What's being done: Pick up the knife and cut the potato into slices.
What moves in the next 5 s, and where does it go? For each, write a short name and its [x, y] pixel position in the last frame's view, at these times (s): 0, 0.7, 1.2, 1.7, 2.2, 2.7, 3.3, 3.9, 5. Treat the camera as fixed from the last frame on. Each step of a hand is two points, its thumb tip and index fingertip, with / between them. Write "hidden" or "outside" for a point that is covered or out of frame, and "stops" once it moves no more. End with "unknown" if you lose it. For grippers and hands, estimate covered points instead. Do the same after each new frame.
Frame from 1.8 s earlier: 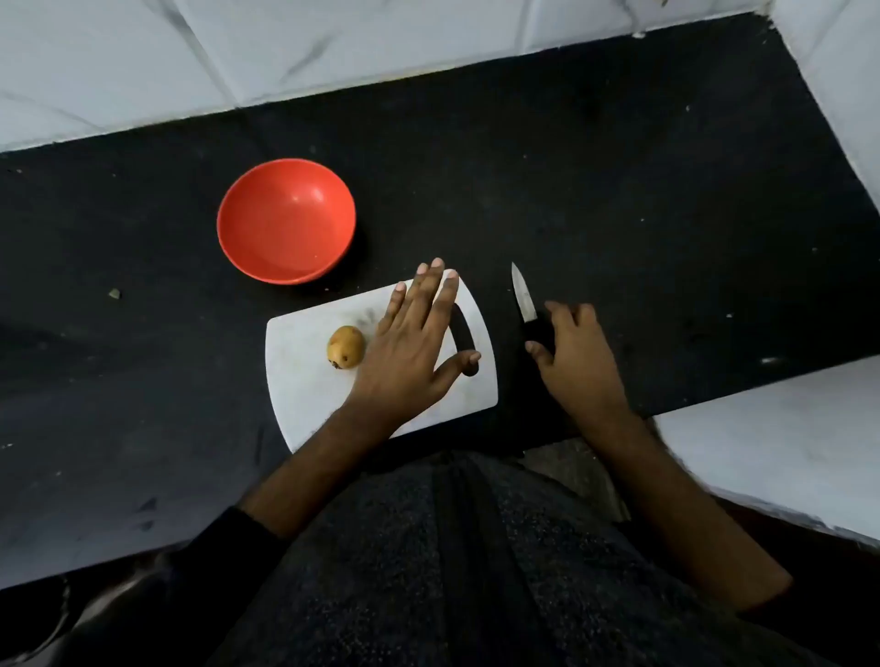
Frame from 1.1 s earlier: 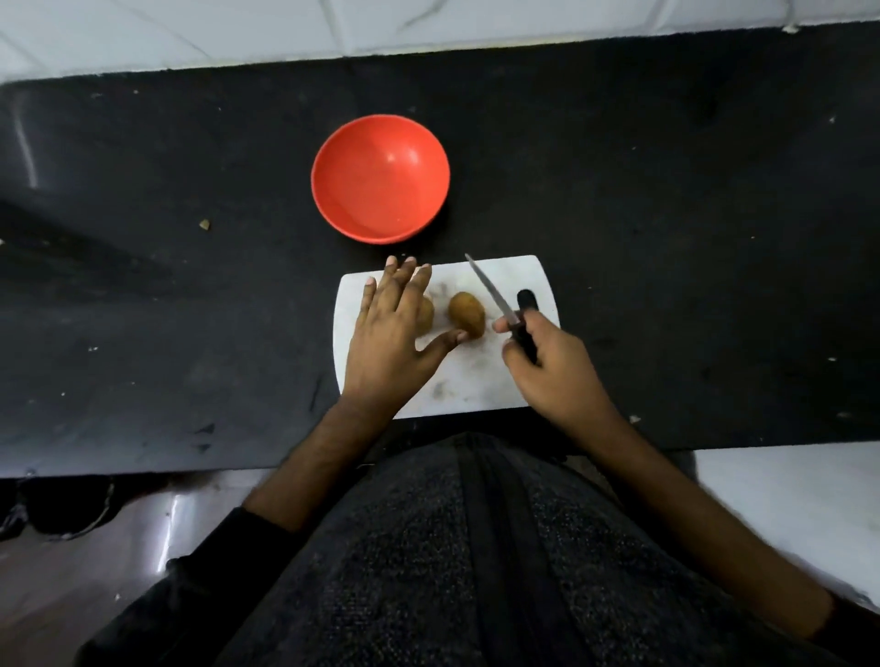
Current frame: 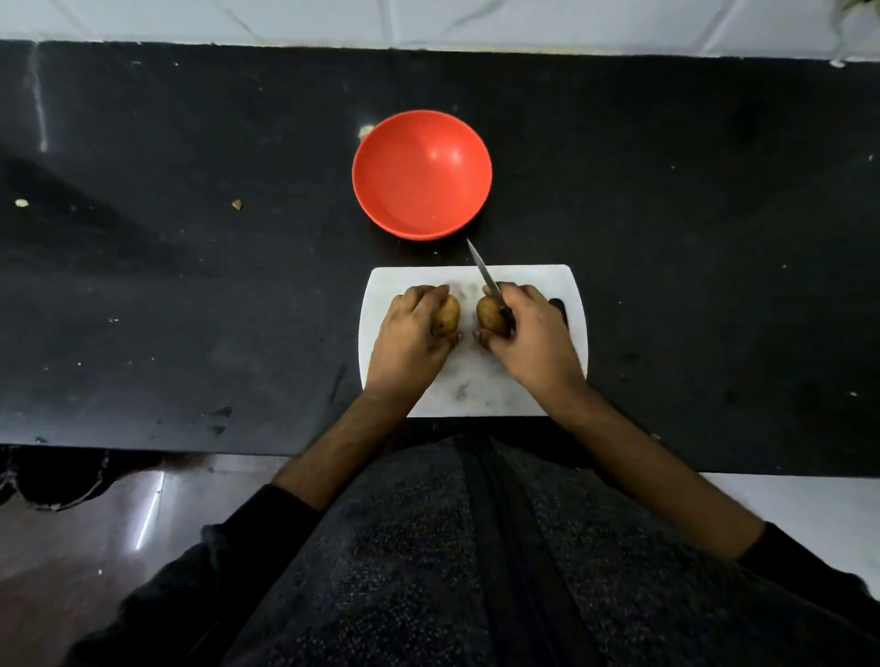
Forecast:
small black-handled knife: [499, 300] [477, 294] [552, 365] [525, 324] [513, 329] [514, 343] [503, 321] [500, 325] [490, 308]
yellow potato with dark spots: [444, 315] [401, 316] stops
brown potato: [491, 315] [470, 305] [480, 301] [481, 310] [478, 311] [477, 306] [480, 307] [481, 306] [477, 300]
left hand: [458, 335]/[443, 291] [448, 341]/[411, 278] [475, 321]/[473, 284] [473, 327]/[473, 278] [486, 329]/[470, 288] [481, 325]/[475, 296] [486, 323]/[474, 297] [478, 318]/[474, 305] [452, 307]/[472, 306]
right hand: [477, 332]/[489, 291] [473, 328]/[471, 246] [542, 326]/[519, 326] [521, 331]/[519, 317] [508, 334]/[495, 319] [520, 333]/[497, 331] [504, 333]/[505, 324] [502, 336]/[506, 342] [496, 333]/[494, 325]

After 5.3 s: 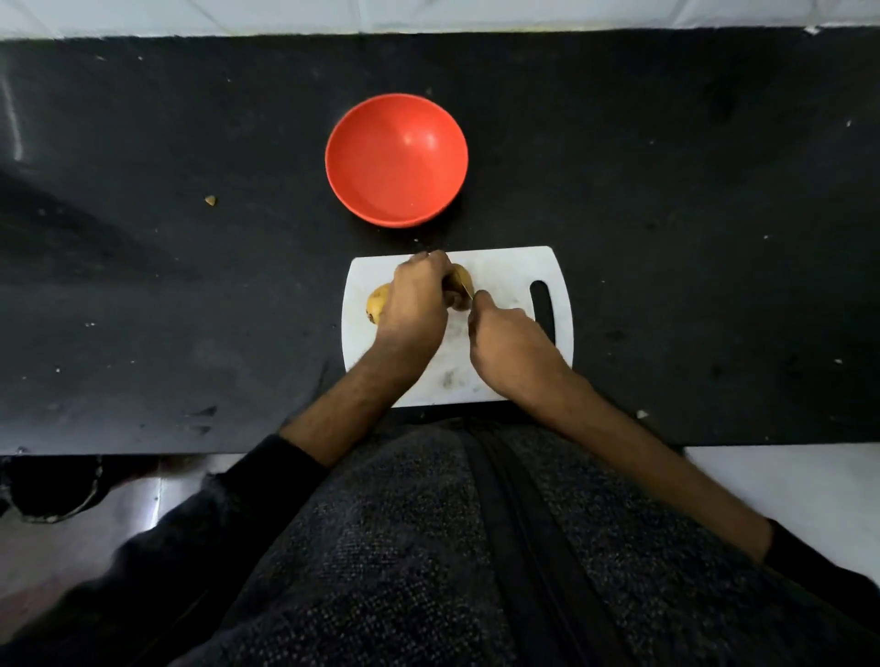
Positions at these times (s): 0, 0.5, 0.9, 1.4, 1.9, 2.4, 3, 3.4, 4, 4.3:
small black-handled knife: [470, 297] [468, 314] [486, 346] [505, 345] [479, 319] [478, 318] [470, 328] stops
brown potato: [458, 285] [456, 286] [456, 284] [441, 301] [454, 301] [458, 309] stops
left hand: [433, 294]/[456, 295] [430, 292]/[450, 296] [426, 295]/[446, 285] [443, 318]/[439, 293] [451, 313]/[450, 295] [449, 314]/[453, 301] [430, 320]/[446, 315] [431, 326]/[452, 323] stops
right hand: [476, 318]/[474, 307] [476, 329]/[475, 315] [498, 372]/[498, 357] [505, 358]/[517, 367] [477, 331]/[485, 342] [479, 332]/[487, 339] [475, 345]/[482, 347] stops

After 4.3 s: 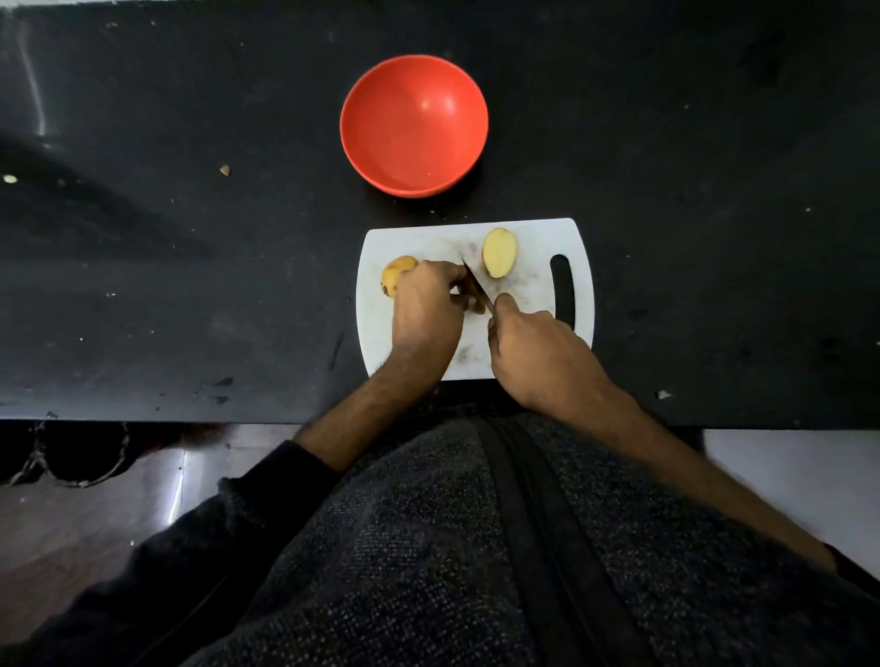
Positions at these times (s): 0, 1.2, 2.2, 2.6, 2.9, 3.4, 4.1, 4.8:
small black-handled knife: [490, 301] [482, 313] [497, 314] [493, 312] [496, 308] [518, 307] [521, 308] [530, 320]
brown potato: [470, 287] [467, 288] [488, 288] [483, 290] [488, 287] [512, 277] [513, 286] [514, 286]
left hand: [451, 302]/[473, 298] [452, 305]/[470, 294] [461, 291]/[482, 277] [465, 292]/[477, 277] [467, 285]/[481, 275] [487, 276]/[505, 272] [504, 284]/[525, 272] [510, 278]/[525, 272]
right hand: [494, 322]/[499, 318] [492, 341]/[491, 325] [502, 336]/[507, 335] [509, 351]/[505, 320] [509, 344]/[509, 313] [518, 318]/[526, 327] [538, 335]/[533, 315] [559, 357]/[551, 327]

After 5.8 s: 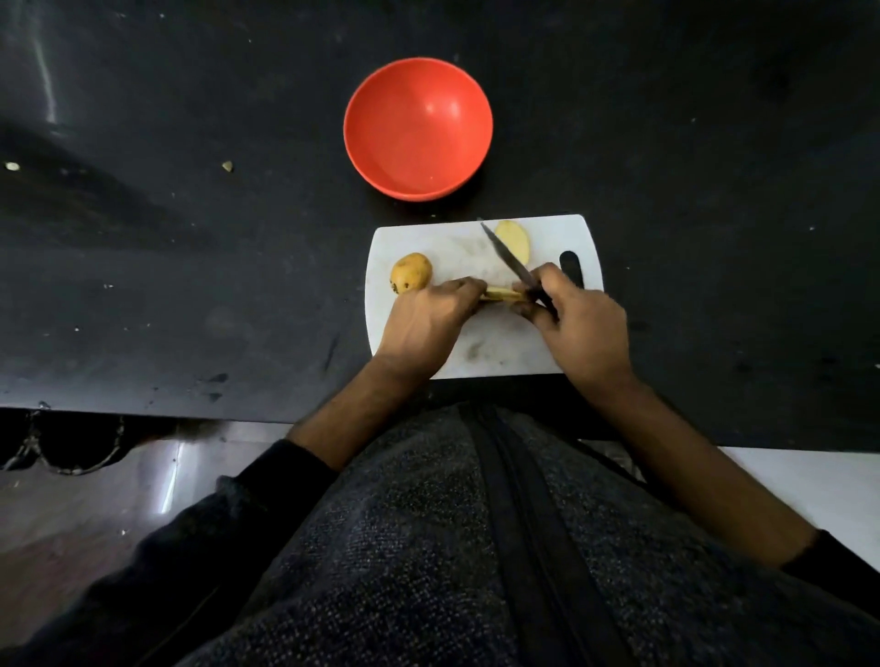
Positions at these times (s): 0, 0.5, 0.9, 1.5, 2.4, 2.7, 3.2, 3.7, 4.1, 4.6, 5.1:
small black-handled knife: [528, 279] [532, 292] [549, 272] [540, 246] [532, 250] [526, 245] [520, 252] [523, 260] [522, 260] [520, 267] [521, 292]
oval potato slice: [512, 296] [512, 322] stops
left hand: [466, 309]/[471, 290] [452, 325]/[463, 317] [499, 312]/[472, 309] [529, 266]/[514, 217] [519, 270]/[514, 215] [510, 263]/[504, 225] [501, 267]/[491, 231] [509, 275]/[499, 245] [503, 268]/[500, 252] [493, 268]/[498, 253] [498, 267]/[492, 246]
right hand: [522, 301]/[536, 286] [523, 305]/[532, 303] [540, 280]/[547, 285] [541, 261]/[537, 261] [533, 264]/[524, 258] [529, 259]/[519, 251] [521, 267]/[521, 268] [524, 277]/[530, 284] [530, 285]/[531, 286] [521, 293]/[526, 292] [529, 329]/[531, 317]

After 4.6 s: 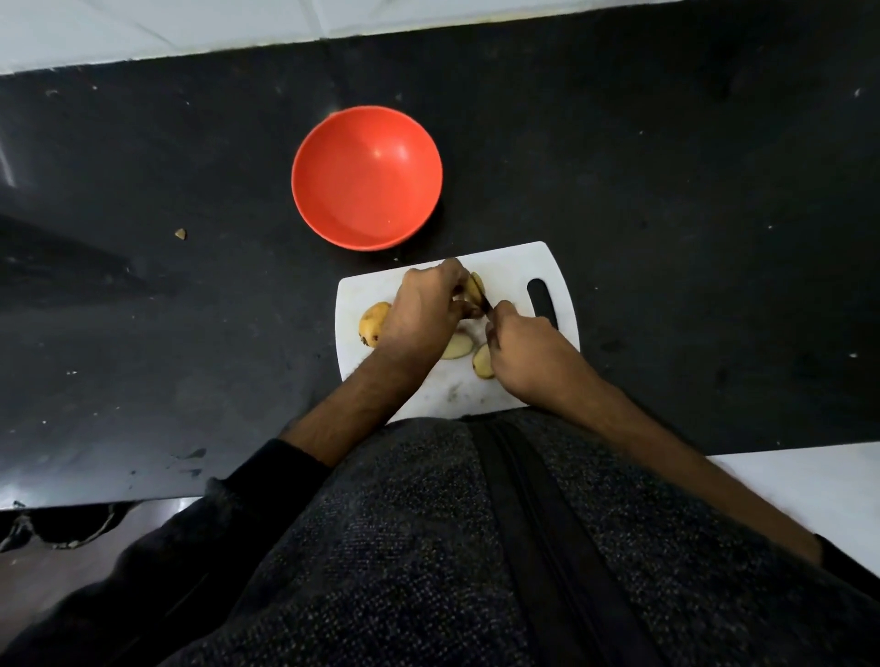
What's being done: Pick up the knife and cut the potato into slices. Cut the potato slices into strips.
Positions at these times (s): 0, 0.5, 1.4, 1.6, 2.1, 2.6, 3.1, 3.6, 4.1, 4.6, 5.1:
small black-handled knife: [487, 307] [492, 330] [508, 261] [490, 257] [529, 248] [503, 270] [498, 320] [487, 324] [482, 313] stops
potato end slice with brown skin: hidden hidden [479, 294] [486, 291] [505, 286] [494, 292] [497, 299] stops
left hand: [461, 308]/[464, 292] [466, 306]/[458, 285] [471, 316]/[461, 277] [469, 321]/[458, 282] [461, 318]/[460, 274] [473, 322]/[452, 264] [466, 320]/[453, 268] [460, 311]/[451, 285] [460, 318]/[453, 288] [452, 314]/[456, 302] [448, 308]/[450, 299]
right hand: [491, 332]/[496, 331] [504, 366]/[505, 354] [493, 303]/[496, 276] [475, 297]/[480, 272] [503, 278]/[519, 257] [488, 303]/[496, 288] [498, 337]/[505, 322] [486, 337]/[502, 282] [489, 337]/[501, 284] [483, 331]/[498, 281] [474, 323]/[498, 278]

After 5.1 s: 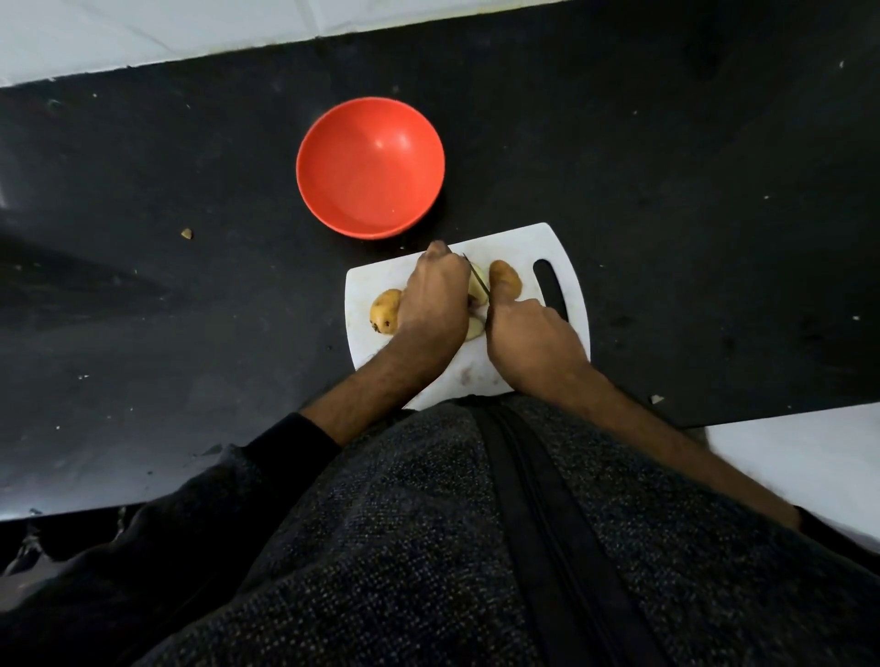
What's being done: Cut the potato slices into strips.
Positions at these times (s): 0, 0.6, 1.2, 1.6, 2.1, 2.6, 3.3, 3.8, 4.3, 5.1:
small black-handled knife: [485, 290] [493, 307] [508, 302] [477, 287] [481, 302] [495, 336] [466, 291] [462, 292] [481, 327] [516, 297]
left hand: [457, 292]/[458, 283] [452, 295]/[455, 271] [471, 300]/[450, 263] [452, 296]/[453, 288] [444, 285]/[449, 291] [445, 292]/[449, 297] [431, 287]/[444, 294] [432, 287]/[445, 288] [426, 290]/[442, 296] [489, 291]/[460, 246]
right hand: [485, 302]/[505, 257] [509, 341]/[506, 320] [522, 336]/[521, 308] [490, 309]/[494, 275] [492, 327]/[491, 312] [512, 369]/[512, 343] [480, 317]/[478, 304] [469, 315]/[473, 300] [496, 367]/[499, 338] [526, 308]/[530, 300]

